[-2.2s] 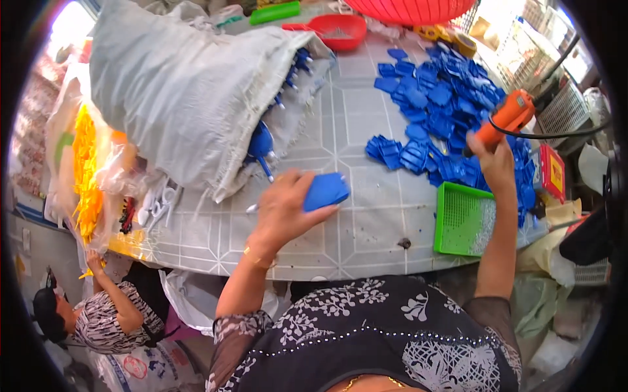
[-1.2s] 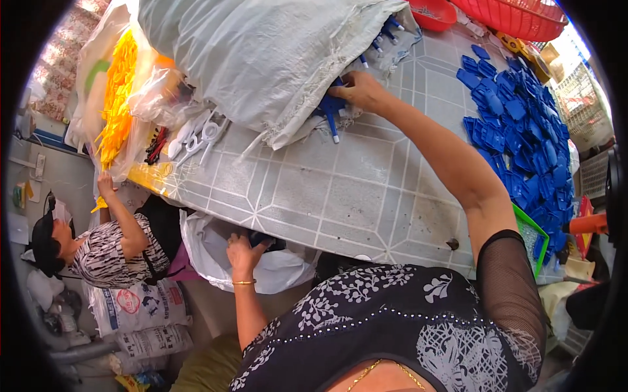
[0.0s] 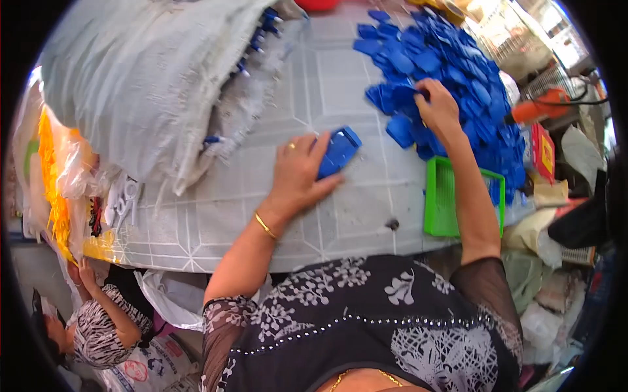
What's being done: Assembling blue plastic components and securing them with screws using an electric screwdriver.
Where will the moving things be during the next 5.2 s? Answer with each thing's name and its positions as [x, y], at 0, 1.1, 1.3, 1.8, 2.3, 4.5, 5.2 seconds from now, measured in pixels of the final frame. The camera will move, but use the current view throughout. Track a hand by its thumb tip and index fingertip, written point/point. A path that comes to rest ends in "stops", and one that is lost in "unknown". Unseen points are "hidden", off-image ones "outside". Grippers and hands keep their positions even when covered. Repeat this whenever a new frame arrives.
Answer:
orange electric screwdriver: [538, 107] [538, 107] [538, 107] [538, 107] [538, 107] [521, 184] [506, 131]
blue toy walkie-talkie body: [334, 155] [325, 158] [328, 163] [326, 163] [324, 165] hidden [351, 167]
blue plastic battery cover: [409, 95] [353, 145] [353, 153] [353, 155] [346, 159] hidden [354, 163]
right hand: [418, 93]/[418, 87] [368, 161]/[363, 133] [368, 167]/[359, 142] [370, 170]/[358, 147] [367, 172]/[351, 151] [495, 170]/[495, 175] [480, 122]/[485, 127]

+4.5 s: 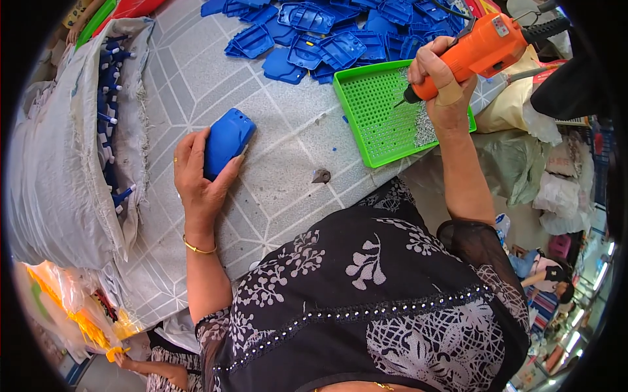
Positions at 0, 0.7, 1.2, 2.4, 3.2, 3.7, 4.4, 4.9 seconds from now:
orange electric screwdriver: [471, 56] [257, 3] [94, 159] [108, 174] [75, 55] hidden hidden hidden
blue toy walkie-talkie body: hidden [230, 148] [232, 144] [233, 145] [235, 142] [145, 275] [195, 318] [207, 304]
blue plastic battery cover: hidden [241, 133] [241, 132] [242, 133] [244, 130] [140, 262] [185, 311] hidden
right hand: [421, 51]/[425, 57] outside [223, 43]/[242, 29] [219, 70]/[245, 60] [258, 7]/[270, 8] [337, 27]/[340, 13] [260, 61]/[250, 36] [127, 86]/[140, 79]

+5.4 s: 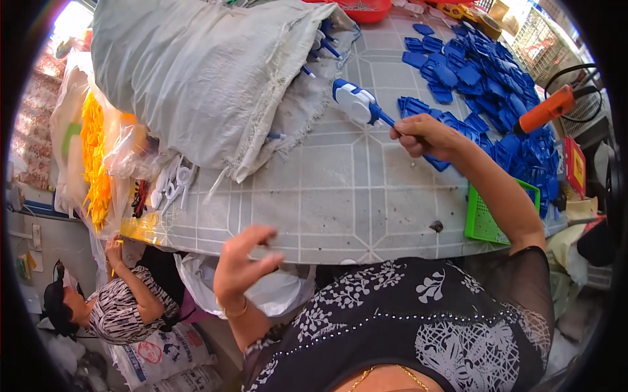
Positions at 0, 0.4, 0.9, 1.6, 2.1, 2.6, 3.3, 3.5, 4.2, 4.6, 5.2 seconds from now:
blue toy walkie-talkie body: [355, 102] [392, 156] [401, 175] stops
blue plastic battery cover: [438, 162] [438, 162] [435, 145] [425, 147] [421, 147] [413, 171] [412, 168] [411, 168] [409, 169] [410, 171] [417, 176]
left hand: [281, 255]/[276, 232] [388, 162]/[375, 133] [401, 198]/[399, 159] [396, 197]/[393, 157] [397, 197]/[397, 157] [396, 198]/[396, 156] [397, 196]/[394, 157] [396, 195]/[393, 156] [396, 196]/[394, 155] [396, 196]/[393, 163] [401, 195]/[397, 161]
right hand: [392, 126]/[391, 138] [387, 209]/[400, 210] [434, 161]/[438, 134] [429, 162]/[427, 132] [427, 162]/[416, 126] [420, 189]/[405, 156] [421, 188]/[411, 167] [421, 188]/[411, 166] [420, 189]/[409, 168] [411, 193]/[404, 160] [423, 190]/[413, 161]

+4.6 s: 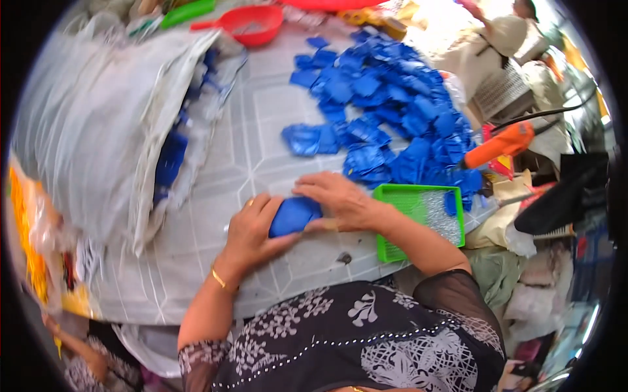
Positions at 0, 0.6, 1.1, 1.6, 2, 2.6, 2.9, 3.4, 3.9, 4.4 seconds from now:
orange electric screwdriver: [498, 145] [498, 145] [479, 118] [450, 135] [423, 119] [487, 190] [481, 207] [481, 206] [480, 206] [476, 185]
right hand: [313, 228]/[300, 196] [327, 222]/[309, 195] [476, 132]/[486, 117] [414, 129]/[421, 127] [387, 114]/[394, 112] [463, 173]/[466, 179] [458, 192]/[461, 197] [457, 193]/[460, 196] [454, 193]/[459, 196] [460, 171]/[457, 177]

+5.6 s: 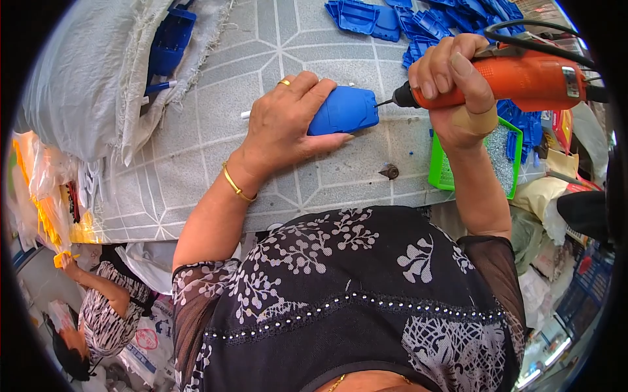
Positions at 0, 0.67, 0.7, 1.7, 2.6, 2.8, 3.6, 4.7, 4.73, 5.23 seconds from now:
orange electric screwdriver: [502, 80] [491, 87] [491, 84] [573, 98] stops
blue toy walkie-talkie body: [339, 112] [338, 112] [339, 108] [179, 227] hidden hidden hidden hidden hidden hidden
blue toy walkie-talkie body: hidden hidden hidden hidden outside outside [357, 69] [356, 113] [358, 113] [349, 114]
blue plastic battery cover: hidden hidden hidden hidden hidden hidden hidden outside outside [321, 63]
left hand: [342, 138]/[334, 86] [348, 135]/[338, 90] [350, 133]/[339, 90] [186, 224]/[179, 221] [186, 219]/[177, 231] [205, 160]/[192, 138] [339, 87]/[317, 68] [340, 136]/[354, 89] [342, 136]/[355, 89] [302, 59]/[317, 58]
right hand: [454, 57]/[459, 66] [435, 73]/[438, 77] [435, 71]/[436, 73] [422, 23]/[426, 19] [250, 5]/[264, 9] [305, 41]/[319, 54] [334, 136]/[331, 124] outside outside [340, 62]/[339, 46]

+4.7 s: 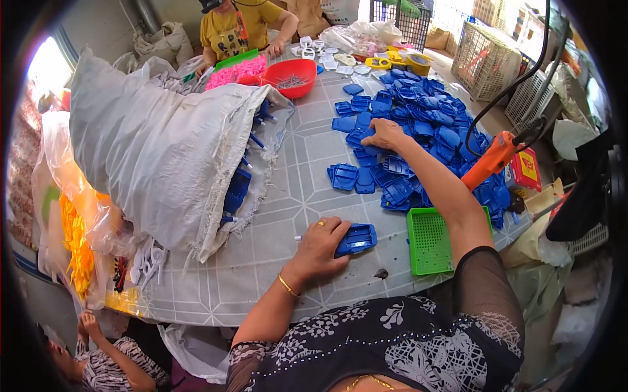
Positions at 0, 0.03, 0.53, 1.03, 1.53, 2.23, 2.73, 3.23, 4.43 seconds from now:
blue plastic battery cover: [373, 145] [375, 145] [327, 211] [338, 239] [362, 211] [359, 227] stops
left hand: [345, 255]/[349, 224] [347, 255]/[350, 224] [317, 210]/[325, 208] [328, 230]/[336, 229] [353, 254]/[341, 219] [346, 250]/[341, 220] [346, 251]/[341, 219] [352, 249]/[347, 221] [356, 250]/[347, 226]
right hand: [366, 146]/[372, 130] [367, 142]/[374, 130] [337, 210]/[337, 199] [356, 251]/[346, 227] [374, 224]/[372, 201] [372, 239]/[362, 221] [373, 240]/[361, 223] [382, 236]/[362, 222] [381, 231]/[363, 218]

